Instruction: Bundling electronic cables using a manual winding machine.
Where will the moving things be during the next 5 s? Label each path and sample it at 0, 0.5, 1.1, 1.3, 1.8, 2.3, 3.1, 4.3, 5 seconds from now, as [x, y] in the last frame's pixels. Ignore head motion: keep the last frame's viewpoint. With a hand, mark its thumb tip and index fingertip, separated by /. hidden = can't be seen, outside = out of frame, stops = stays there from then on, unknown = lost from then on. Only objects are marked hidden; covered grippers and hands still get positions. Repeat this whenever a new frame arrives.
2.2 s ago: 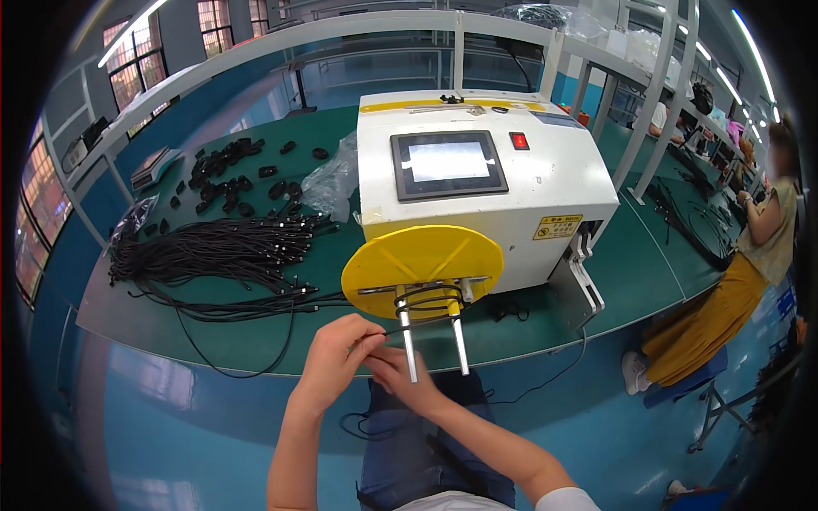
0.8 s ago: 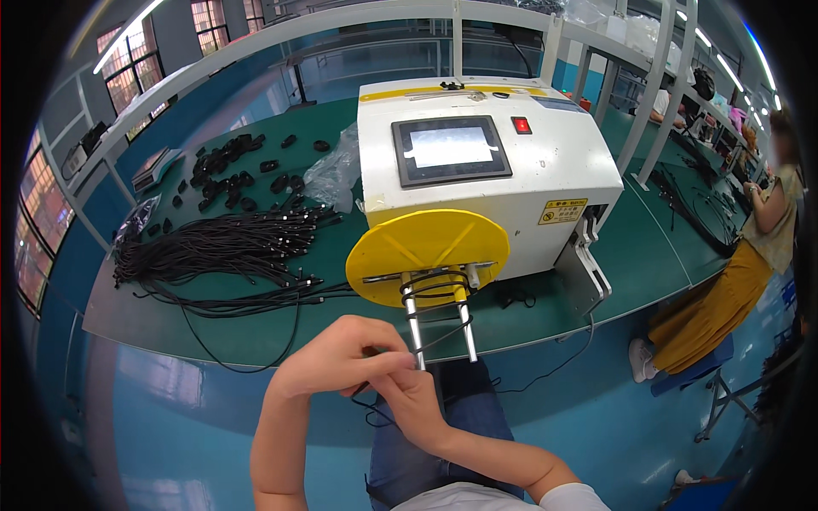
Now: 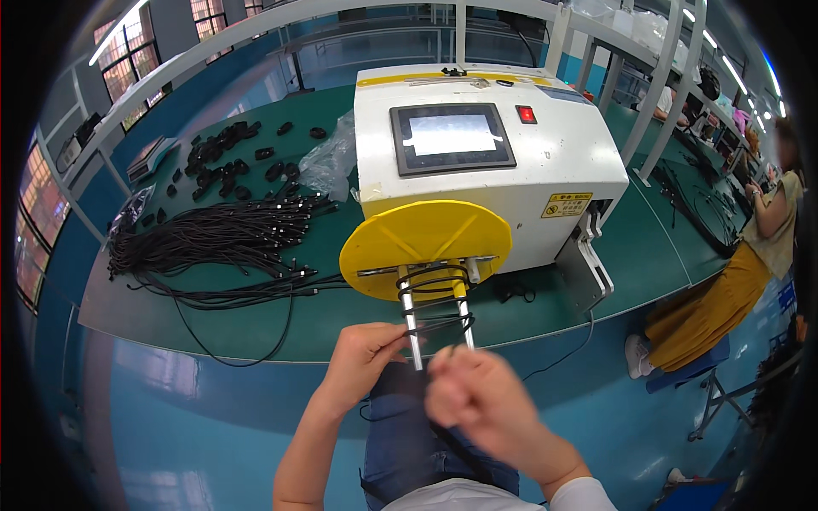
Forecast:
black cable: [436, 313] [438, 313] [436, 314] [438, 314] [436, 310] [434, 311] [463, 311] [452, 305] [459, 305]
left hand: [408, 341]/[419, 334] [422, 340]/[436, 339] [391, 344]/[394, 336] [404, 355]/[405, 350] [385, 346]/[387, 338] [417, 354]/[416, 347] [445, 345]/[456, 277] [428, 328]/[432, 274] [440, 316]/[442, 294]
right hand: [461, 348]/[438, 361] [416, 375]/[389, 372] [397, 361]/[388, 358] [499, 355]/[492, 348] [451, 357]/[449, 342] [491, 339]/[487, 324] [463, 337]/[459, 325] [448, 301]/[443, 285] [462, 313]/[451, 300]

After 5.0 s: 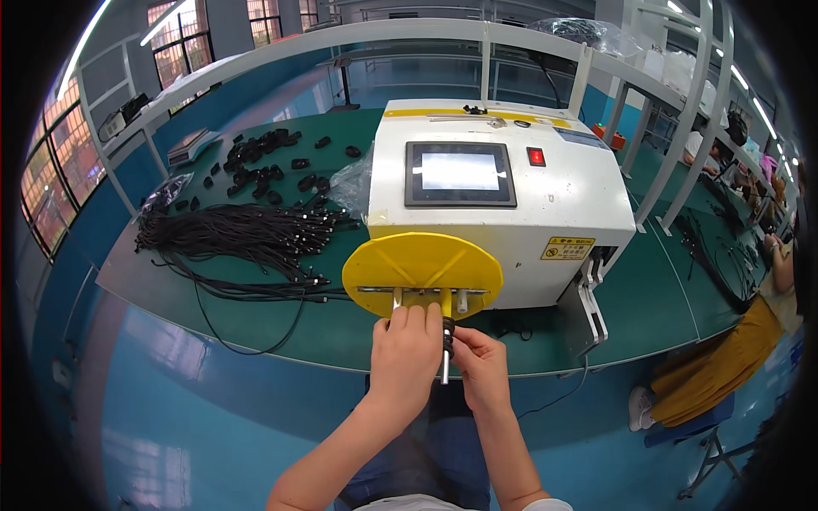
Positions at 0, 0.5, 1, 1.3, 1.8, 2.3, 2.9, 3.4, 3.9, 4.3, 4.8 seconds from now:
black cable: [447, 336] [417, 422] [415, 436] [415, 433] [417, 417] [419, 420] [428, 420] [448, 398] [437, 416] [420, 395] [435, 414]
small black elastic band: [525, 335] [525, 335] [525, 335] [525, 335] [525, 335] [525, 335] [527, 340] [471, 393] [453, 404] [411, 408] hidden
left hand: [427, 343]/[431, 323] [431, 438]/[433, 424] [426, 431]/[436, 434] [429, 429]/[435, 438] [430, 418]/[435, 430] [438, 429]/[438, 431] [443, 430]/[445, 426] [463, 414]/[479, 388] [440, 432]/[438, 419] [431, 406]/[423, 388] [433, 415]/[426, 398]
right hand: [449, 344]/[442, 331] [455, 417]/[445, 404] [420, 414]/[400, 404] [421, 412]/[398, 395] [437, 413]/[420, 389] [439, 422]/[436, 407] [527, 345]/[533, 341] [482, 394]/[482, 395] [479, 396]/[474, 400] [414, 428]/[408, 419] [428, 412]/[436, 412]

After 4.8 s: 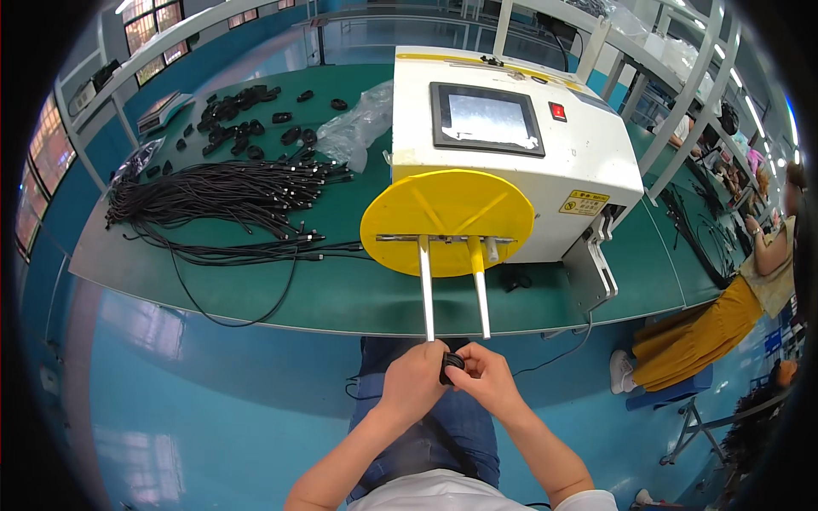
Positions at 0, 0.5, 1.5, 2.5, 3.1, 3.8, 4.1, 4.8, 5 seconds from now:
black cable: [451, 368] [463, 357] [455, 361] [447, 353] [448, 355] [440, 355] [446, 358] [438, 367] [444, 360]
left hand: [448, 369]/[441, 351] [462, 377]/[458, 337] [446, 350]/[441, 352] [436, 355]/[448, 336] [429, 356]/[434, 342] [419, 345]/[428, 345] [424, 349]/[441, 354] [407, 355]/[434, 365] [407, 351]/[431, 351]
right hand: [445, 366]/[450, 366] [456, 355]/[455, 354] [457, 361]/[450, 361] [446, 365]/[442, 356] [448, 373]/[452, 362] [453, 366]/[452, 345] [442, 381]/[446, 336] stops

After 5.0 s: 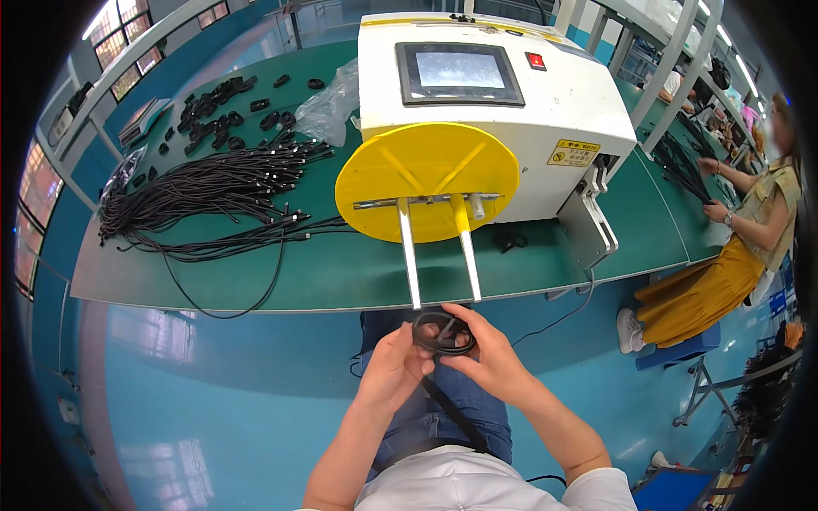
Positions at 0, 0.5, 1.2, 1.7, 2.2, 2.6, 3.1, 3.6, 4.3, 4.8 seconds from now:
black cable: [442, 332] [425, 332] [426, 337] [436, 333] [442, 330] [438, 335] [438, 331] [434, 324] [428, 331] [385, 333]
left hand: [403, 326]/[429, 324] [401, 331]/[398, 299] [423, 341]/[416, 304] [434, 360]/[423, 347] [432, 355]/[420, 343] [436, 367]/[426, 353] [436, 357]/[429, 353] [425, 344]/[424, 343] [416, 343]/[416, 331] [360, 304]/[399, 309]
right hand: [446, 359]/[445, 303] [436, 365]/[427, 313] [436, 358]/[432, 339] [442, 337]/[439, 330] [452, 328]/[449, 327] [440, 331]/[439, 334] [432, 328]/[435, 330] [435, 324]/[440, 328] [424, 336]/[425, 332] [437, 317]/[427, 302]

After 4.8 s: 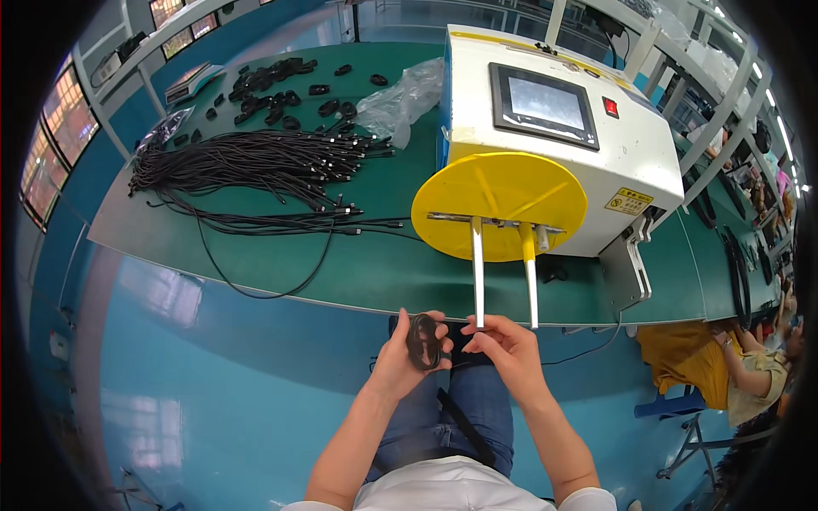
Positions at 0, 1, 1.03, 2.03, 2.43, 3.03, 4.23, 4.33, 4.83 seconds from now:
black cable: [423, 342] [449, 344] [452, 342] [432, 330] [408, 323] [396, 309] hidden hidden hidden
black cable: [268, 296] [268, 296] [268, 296] [268, 296] [268, 296] [268, 296] [268, 296] [268, 296] [206, 233]
left hand: [404, 310]/[441, 321] [416, 312]/[454, 309] [419, 314]/[453, 310] [421, 361]/[385, 311] [387, 345]/[356, 298] [383, 313]/[369, 278] [315, 259]/[309, 258] [289, 238]/[286, 236] [280, 192]/[282, 205]
right hand: [478, 336]/[470, 320] [448, 345]/[448, 339] [449, 343]/[450, 339] [453, 329]/[445, 305] [430, 316]/[418, 299] [414, 307]/[407, 282] [431, 301]/[428, 275] [435, 299]/[432, 275] [437, 297]/[430, 284]

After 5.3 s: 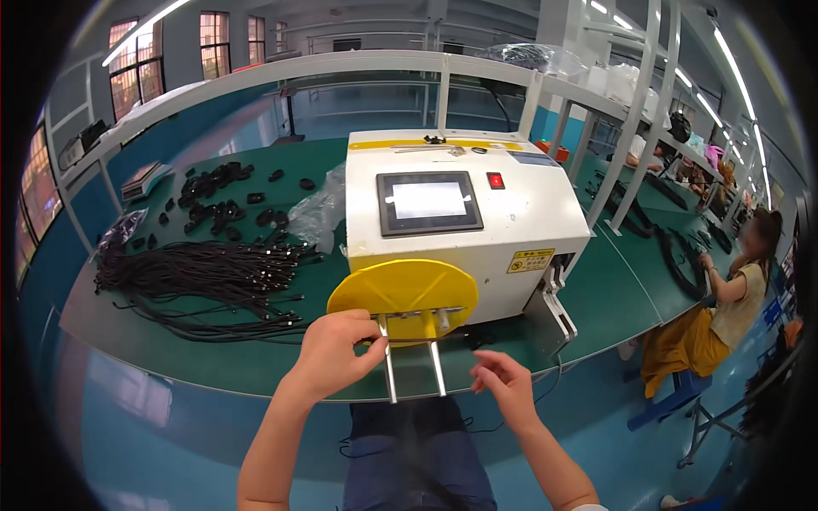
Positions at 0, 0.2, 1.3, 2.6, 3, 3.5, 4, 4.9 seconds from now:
black cable: [275, 335] [299, 331] [350, 337] [354, 335] [332, 346] [310, 348] [292, 355] [390, 359]
left hand: [381, 344]/[373, 347] [386, 336]/[377, 337] [344, 340]/[339, 340] [329, 338]/[329, 332] [318, 352]/[320, 345] [300, 356]/[301, 347] [286, 361]/[286, 355] [345, 381]/[347, 365]
right hand: [473, 374]/[467, 360] [468, 350]/[471, 332] [437, 336]/[447, 336] [446, 328]/[450, 326] [446, 330]/[451, 328] [471, 349]/[472, 341] [470, 373]/[470, 368] [465, 382]/[465, 378]

